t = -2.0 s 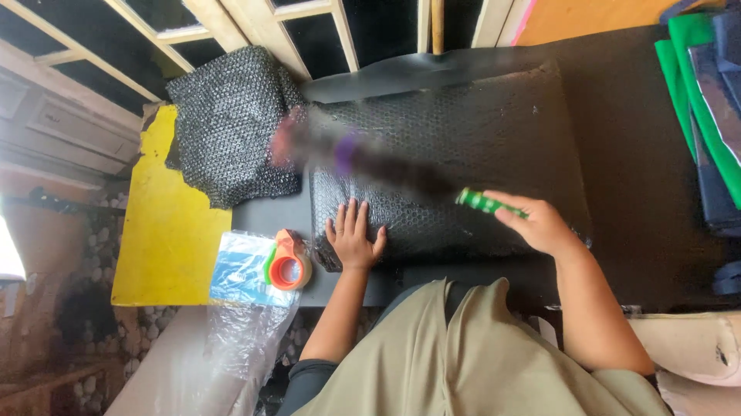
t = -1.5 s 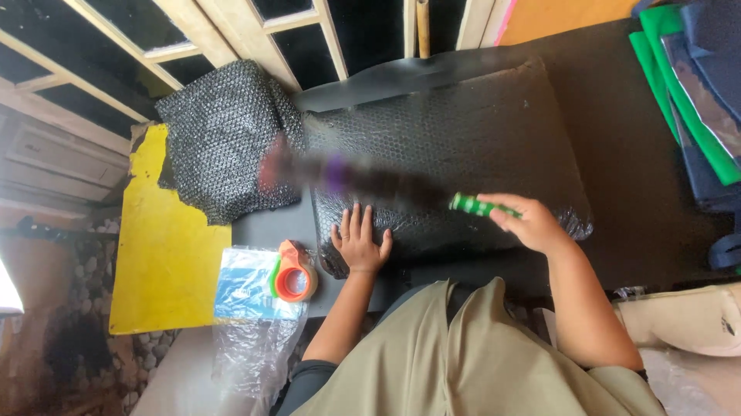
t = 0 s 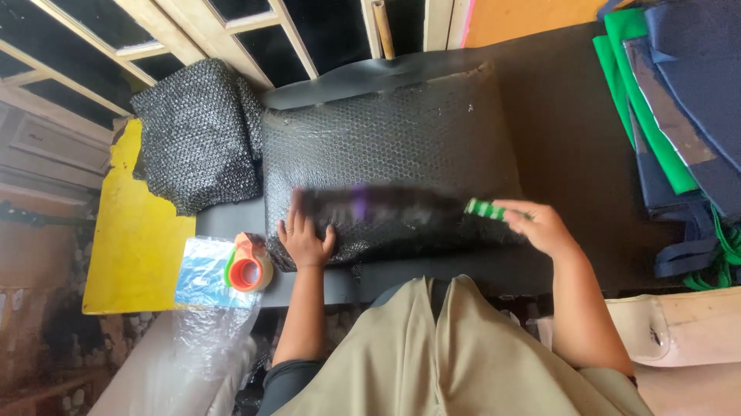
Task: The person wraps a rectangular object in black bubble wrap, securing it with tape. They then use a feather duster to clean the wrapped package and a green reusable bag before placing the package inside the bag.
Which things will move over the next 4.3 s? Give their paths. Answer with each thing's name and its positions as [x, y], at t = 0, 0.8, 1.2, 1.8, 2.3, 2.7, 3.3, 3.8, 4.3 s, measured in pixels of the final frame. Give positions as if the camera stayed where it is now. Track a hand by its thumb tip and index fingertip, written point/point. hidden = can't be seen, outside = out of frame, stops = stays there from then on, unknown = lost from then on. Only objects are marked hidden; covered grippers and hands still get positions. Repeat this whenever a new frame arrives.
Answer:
feather duster with green handle: [408, 207] [567, 131] [557, 141] [566, 149] [551, 153] stops
black bubble-wrapped package: [390, 165] [390, 166] [390, 166] [393, 164] [406, 182] [403, 213] [248, 415] outside outside
left hand: [331, 225]/[313, 211] [330, 225]/[314, 205] [329, 225]/[313, 204] [305, 208]/[300, 200] [309, 215]/[278, 229] [331, 304]/[293, 321] outside outside [390, 334]/[380, 311]
right hand: [508, 214]/[500, 204] [601, 208]/[600, 197] [587, 210]/[590, 201] [588, 236]/[592, 226] [508, 154]/[518, 162] [516, 197]/[511, 180] [353, 316]/[346, 289] [346, 366]/[343, 341] [485, 287]/[480, 263]

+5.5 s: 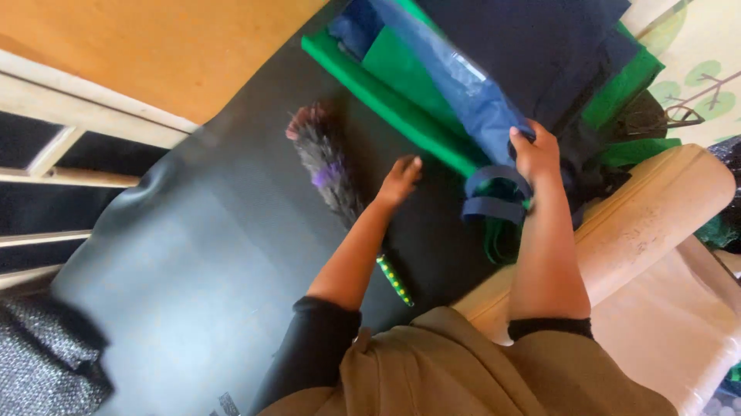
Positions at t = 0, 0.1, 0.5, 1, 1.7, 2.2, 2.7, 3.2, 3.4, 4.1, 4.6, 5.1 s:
feather duster with green handle: [344, 202] [344, 202] [344, 202] [344, 202] [344, 202] [344, 202] [344, 202] [344, 202] [344, 202] [359, 198] [208, 288] [158, 287]
green reusable bag with clear panel: [399, 104] [398, 104] [367, 99] [304, 137] [259, 223] [270, 217] [188, 300] [218, 273] stops
stack of navy and green bags: [509, 64] [516, 67] [489, 63] [505, 70] [441, 46] stops
left hand: [418, 159]/[411, 160] [418, 137]/[415, 147] [428, 142]/[428, 138] [285, 187]/[278, 178] [281, 316]/[247, 301] [208, 401]/[195, 390] outside outside outside outside [195, 415]/outside [195, 415]/outside
right hand: [510, 130]/[518, 121] [518, 125]/[526, 119] [459, 162]/[474, 133] [483, 144]/[502, 133] [350, 255]/[358, 231] [324, 254]/[320, 245] outside [293, 319]/[301, 290] [300, 316]/[306, 288] [386, 255]/[402, 247] [273, 345]/[269, 324] [209, 308]/[211, 296]

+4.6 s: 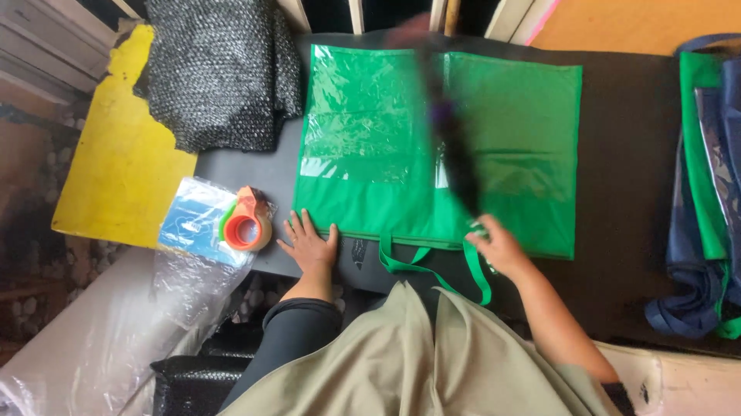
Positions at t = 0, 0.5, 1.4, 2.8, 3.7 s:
feather duster with green handle: [454, 150] [402, 115] [468, 92] [509, 131] [507, 184]
right hand: [472, 234]/[478, 218] [447, 164]/[450, 158] [472, 167]/[480, 161] [526, 198]/[529, 196] [548, 245]/[549, 247]

